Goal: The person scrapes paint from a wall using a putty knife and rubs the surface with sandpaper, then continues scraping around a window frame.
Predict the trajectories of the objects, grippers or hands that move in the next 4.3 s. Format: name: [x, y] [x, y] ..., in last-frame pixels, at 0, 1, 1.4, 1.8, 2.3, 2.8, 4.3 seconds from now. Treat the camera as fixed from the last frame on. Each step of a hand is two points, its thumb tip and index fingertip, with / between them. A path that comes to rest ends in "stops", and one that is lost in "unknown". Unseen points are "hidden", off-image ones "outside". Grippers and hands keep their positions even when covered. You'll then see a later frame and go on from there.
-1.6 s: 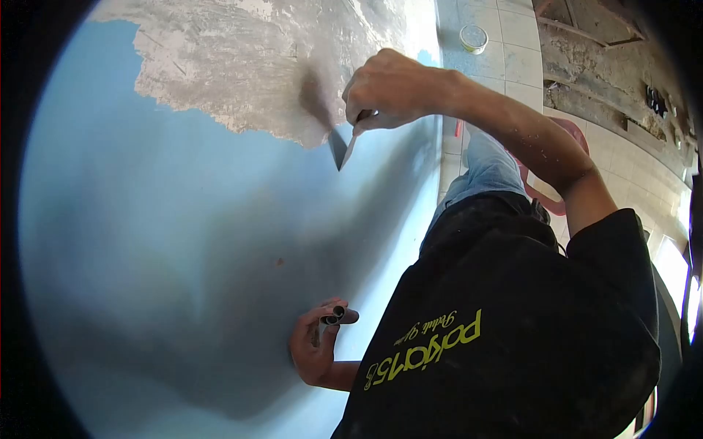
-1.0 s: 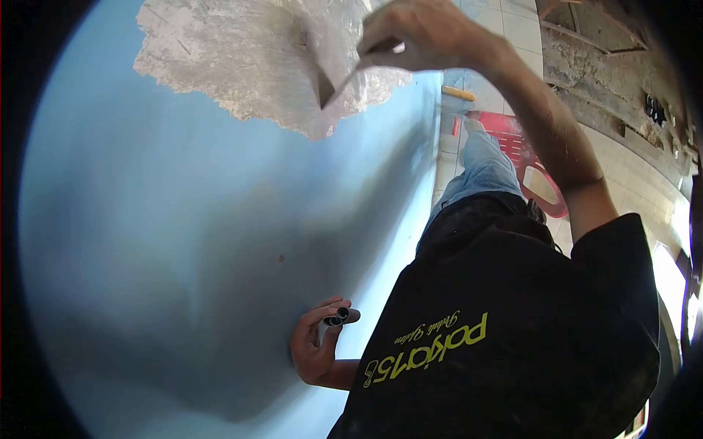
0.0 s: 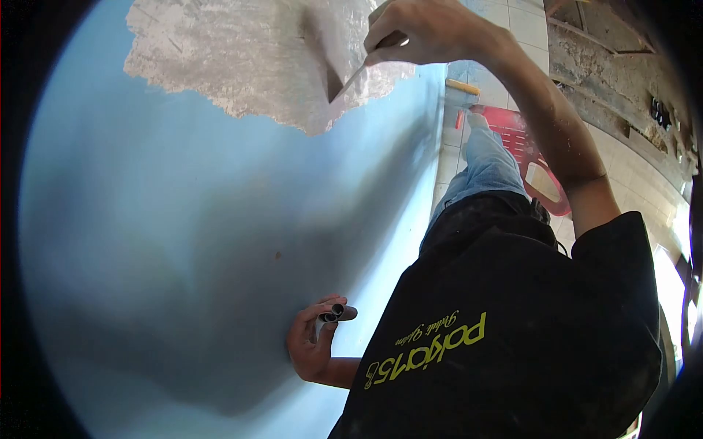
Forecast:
putty knife with wooden handle: [364, 65] [374, 105] [374, 63] [375, 62] [384, 75] [381, 107] [401, 99]
rolled sandpaper: [338, 313] [338, 311] [338, 307] [340, 311] [339, 305] [335, 303] [337, 327]
left hand: [334, 317]/[328, 306] [335, 315]/[329, 305] [337, 314]/[333, 301] [337, 315]/[332, 304] [334, 310]/[329, 300] [329, 307]/[323, 296] [329, 348]/[320, 315]
right hand: [375, 59]/[377, 54] [386, 96]/[387, 88] [387, 60]/[390, 53] [388, 58]/[391, 53] [392, 71]/[395, 66] [388, 99]/[390, 93] [410, 89]/[412, 83]

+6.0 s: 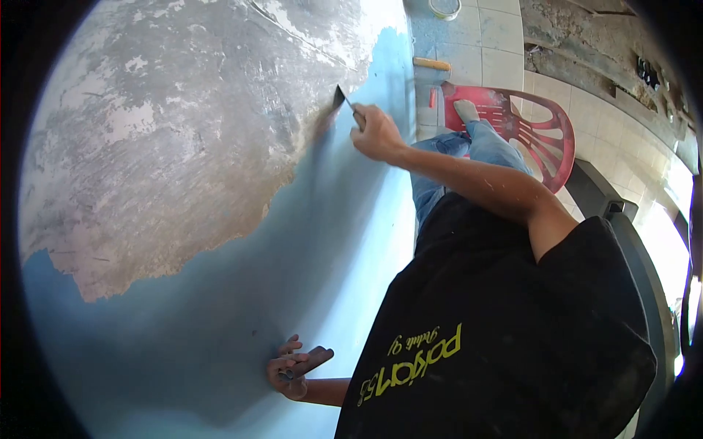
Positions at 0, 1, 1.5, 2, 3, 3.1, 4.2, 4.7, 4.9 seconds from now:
putty knife with wooden handle: [354, 110] [352, 119] [350, 124] [350, 130] [363, 108] [352, 127] [360, 114] [364, 102] [370, 99]
right hand: [352, 133]/[350, 113] [357, 137]/[353, 118] [358, 139]/[352, 118] [359, 144]/[355, 124] [359, 138]/[356, 115] [358, 141]/[355, 117] [366, 126]/[365, 116] [368, 117]/[366, 105] [373, 113]/[376, 108]

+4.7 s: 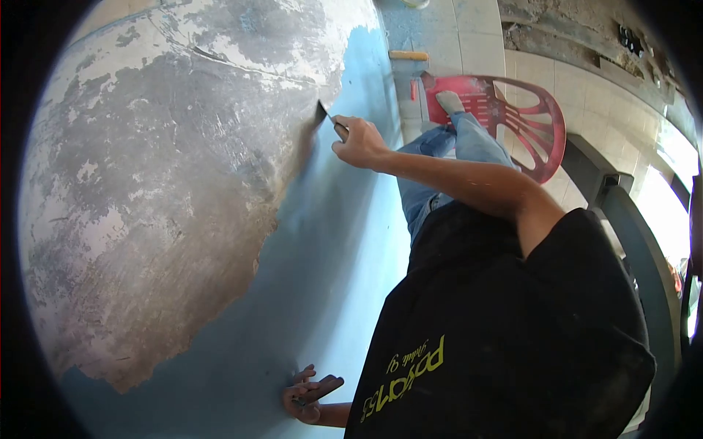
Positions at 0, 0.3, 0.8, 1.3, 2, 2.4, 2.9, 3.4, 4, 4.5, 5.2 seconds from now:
putty knife with wooden handle: [335, 123] [341, 118] [333, 143] [333, 146] [344, 118] [344, 116] [361, 119] [304, 176] [272, 218] [292, 211] [312, 191]
right hand: [341, 140]/[337, 125] [347, 133]/[349, 126] [338, 159]/[335, 142] [341, 164]/[333, 142] [348, 135]/[343, 121] [347, 132]/[346, 124] [368, 129]/[358, 117] [318, 176]/[305, 172] [276, 209]/[275, 210] [296, 202]/[289, 198] [336, 195]/[300, 176]

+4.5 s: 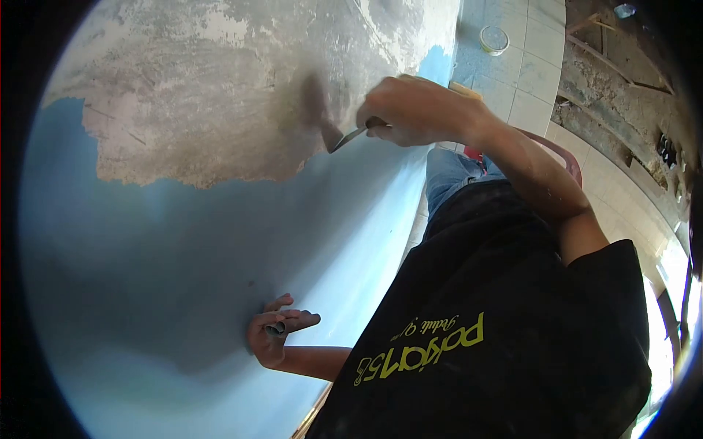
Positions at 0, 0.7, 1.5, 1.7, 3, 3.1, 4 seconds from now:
putty knife with wooden handle: [365, 127] [388, 120] [401, 126] [394, 120] [367, 127] [368, 122] [296, 153]
right hand: [373, 120]/[367, 117] [405, 131]/[384, 106] [413, 136]/[407, 129] [402, 126]/[397, 120] [373, 128]/[368, 114] [376, 135]/[372, 118] [313, 163]/[295, 143]

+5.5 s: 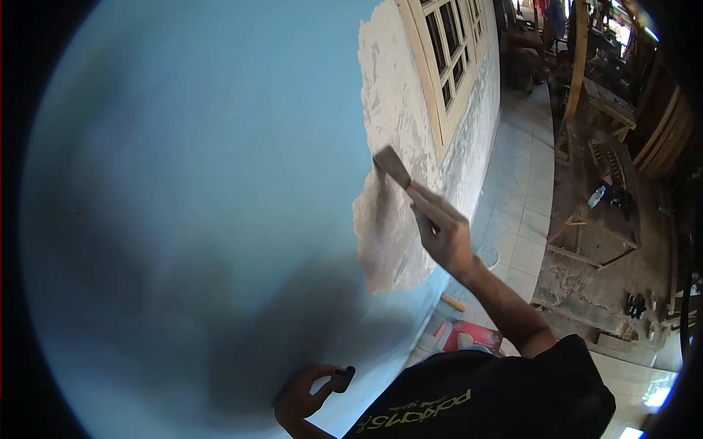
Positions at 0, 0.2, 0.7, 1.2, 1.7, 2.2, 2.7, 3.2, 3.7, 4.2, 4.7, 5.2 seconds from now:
putty knife with wooden handle: [408, 185] [405, 183] [390, 230] [390, 229] [390, 227] [387, 234] [386, 233] [388, 223] [394, 207] [390, 231] [397, 218] [392, 227]
right hand: [418, 207]/[411, 190] [418, 209]/[408, 190] [401, 248]/[394, 229] [399, 253]/[393, 234] [400, 251]/[393, 232] [399, 255]/[390, 240] [398, 252]/[390, 235] [397, 245]/[392, 229] [403, 234]/[399, 217] [402, 245]/[396, 229] [408, 238]/[403, 223] [402, 245]/[397, 230]

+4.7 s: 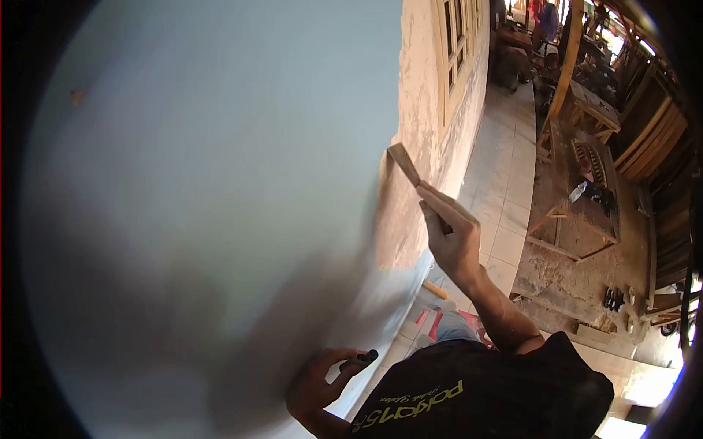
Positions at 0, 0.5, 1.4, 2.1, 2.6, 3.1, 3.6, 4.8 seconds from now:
putty knife with wooden handle: [417, 183] [414, 192] [414, 185] [424, 184] [426, 180] [431, 177] [421, 165] [425, 146]
left hand: [357, 368]/[358, 352] [356, 367]/[353, 351] [359, 367]/[357, 352] [354, 366]/[353, 350] [359, 367]/[356, 351] [352, 369]/[352, 353] [351, 357]/[342, 344] [356, 359]/[350, 343]
right hand: [428, 205]/[424, 188] [423, 211]/[420, 194] [423, 206]/[423, 191] [429, 196]/[429, 178] [434, 197]/[432, 182] [437, 186]/[430, 176] [417, 157]/[416, 167] [411, 128]/[422, 159]

